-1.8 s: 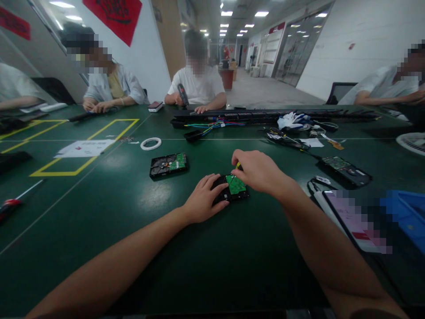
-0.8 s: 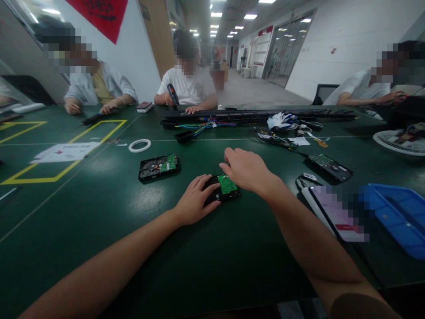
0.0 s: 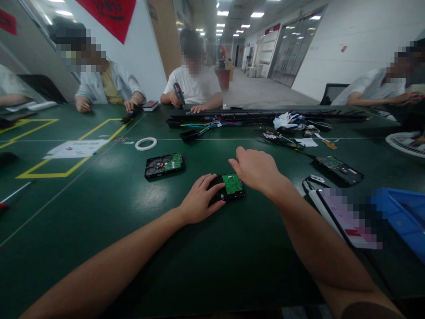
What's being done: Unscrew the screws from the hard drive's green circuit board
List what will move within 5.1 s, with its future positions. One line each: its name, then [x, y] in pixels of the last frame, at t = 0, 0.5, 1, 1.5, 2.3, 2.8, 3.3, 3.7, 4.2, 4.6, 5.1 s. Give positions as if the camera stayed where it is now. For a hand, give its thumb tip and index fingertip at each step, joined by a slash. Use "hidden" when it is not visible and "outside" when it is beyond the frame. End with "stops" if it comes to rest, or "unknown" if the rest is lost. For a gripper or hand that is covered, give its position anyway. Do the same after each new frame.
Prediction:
right hand: [232, 159]/[238, 157] [233, 166]/[234, 165] [234, 164]/[232, 162] [228, 168]/[230, 164] [234, 162]/[239, 159] [237, 169]/[230, 168] [238, 170]/[228, 168] [232, 167]/[230, 162] [227, 167]/[227, 168] [231, 166]/[227, 160] [232, 167]/[233, 165]

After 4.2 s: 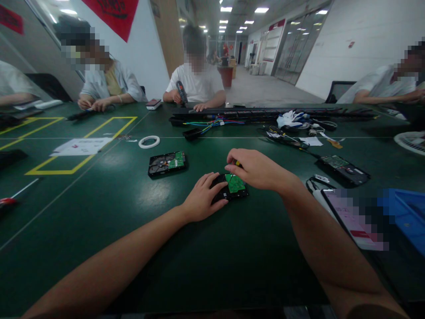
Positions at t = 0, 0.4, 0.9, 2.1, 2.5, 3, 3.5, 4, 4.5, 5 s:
black and yellow screwdriver: [237, 163] [236, 160] [239, 165] [237, 166] [236, 165] [235, 165] [235, 160] [238, 157] [261, 154] hidden
left hand: [225, 201]/[228, 184] [225, 201]/[228, 184] [225, 201]/[228, 184] [225, 201]/[228, 184] [225, 201]/[227, 184] [225, 201]/[228, 183] [225, 201]/[228, 184] [225, 201]/[228, 183] [225, 201]/[225, 179] [225, 200]/[223, 175]
right hand: [230, 166]/[230, 166] [234, 165]/[230, 159] [235, 166]/[236, 164] [236, 168]/[232, 164] [232, 163]/[234, 159] [236, 167]/[230, 164] [232, 162]/[230, 156] [235, 158]/[234, 152] [262, 158]/[258, 158] [259, 172]/[259, 171]

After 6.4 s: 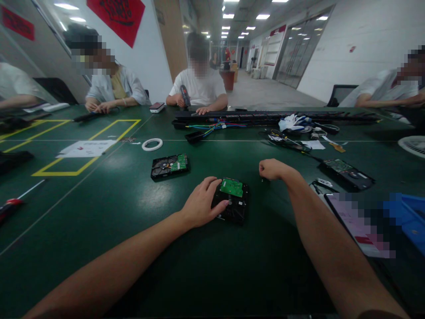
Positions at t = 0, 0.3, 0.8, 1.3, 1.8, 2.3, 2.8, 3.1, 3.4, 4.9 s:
left hand: [227, 201]/[224, 180] [231, 200]/[228, 179] [231, 201]/[235, 189] [232, 203]/[237, 192] [231, 204]/[237, 193] [231, 205]/[235, 194] stops
right hand: [264, 174]/[262, 175] [264, 172]/[262, 173] [258, 171]/[256, 171] [254, 171]/[252, 172] [253, 172]/[252, 173] [249, 175]/[248, 176] [240, 177]/[238, 178] [237, 179]/[236, 180] stops

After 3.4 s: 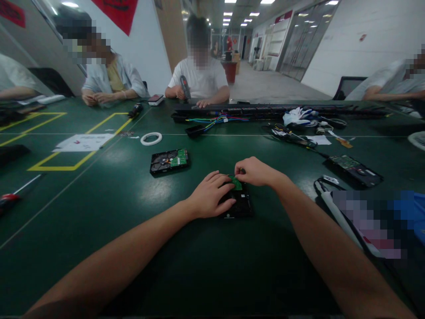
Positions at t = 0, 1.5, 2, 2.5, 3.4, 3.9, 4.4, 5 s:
left hand: [235, 201]/[236, 188] [234, 201]/[237, 188] [234, 219]/[237, 187] stops

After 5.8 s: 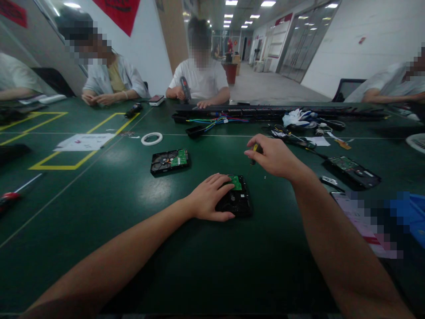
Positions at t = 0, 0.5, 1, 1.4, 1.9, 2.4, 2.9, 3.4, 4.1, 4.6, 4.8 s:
black and yellow screwdriver: [256, 151] [251, 155] [251, 154] [251, 155] [251, 154] [251, 155] [250, 156] [252, 151] [239, 171] stops
right hand: [248, 152]/[249, 148] [245, 158]/[244, 155] [247, 157]/[245, 157] [245, 157]/[245, 157] [246, 157]/[245, 156] [246, 158]/[245, 156] [246, 158]/[245, 157] [246, 154]/[246, 152] [237, 177]/[236, 177] stops

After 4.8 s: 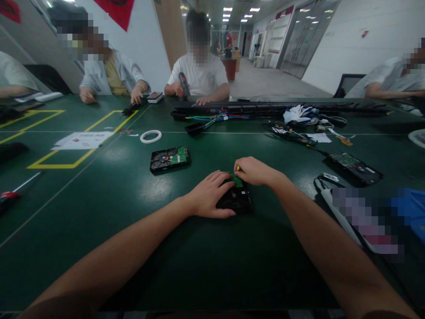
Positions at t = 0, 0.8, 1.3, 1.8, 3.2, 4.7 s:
right hand: [236, 172]/[236, 173] [236, 172]/[237, 174] [236, 173]/[237, 173] [244, 177]/[246, 179] [243, 183]/[242, 181] [242, 172]/[242, 170]

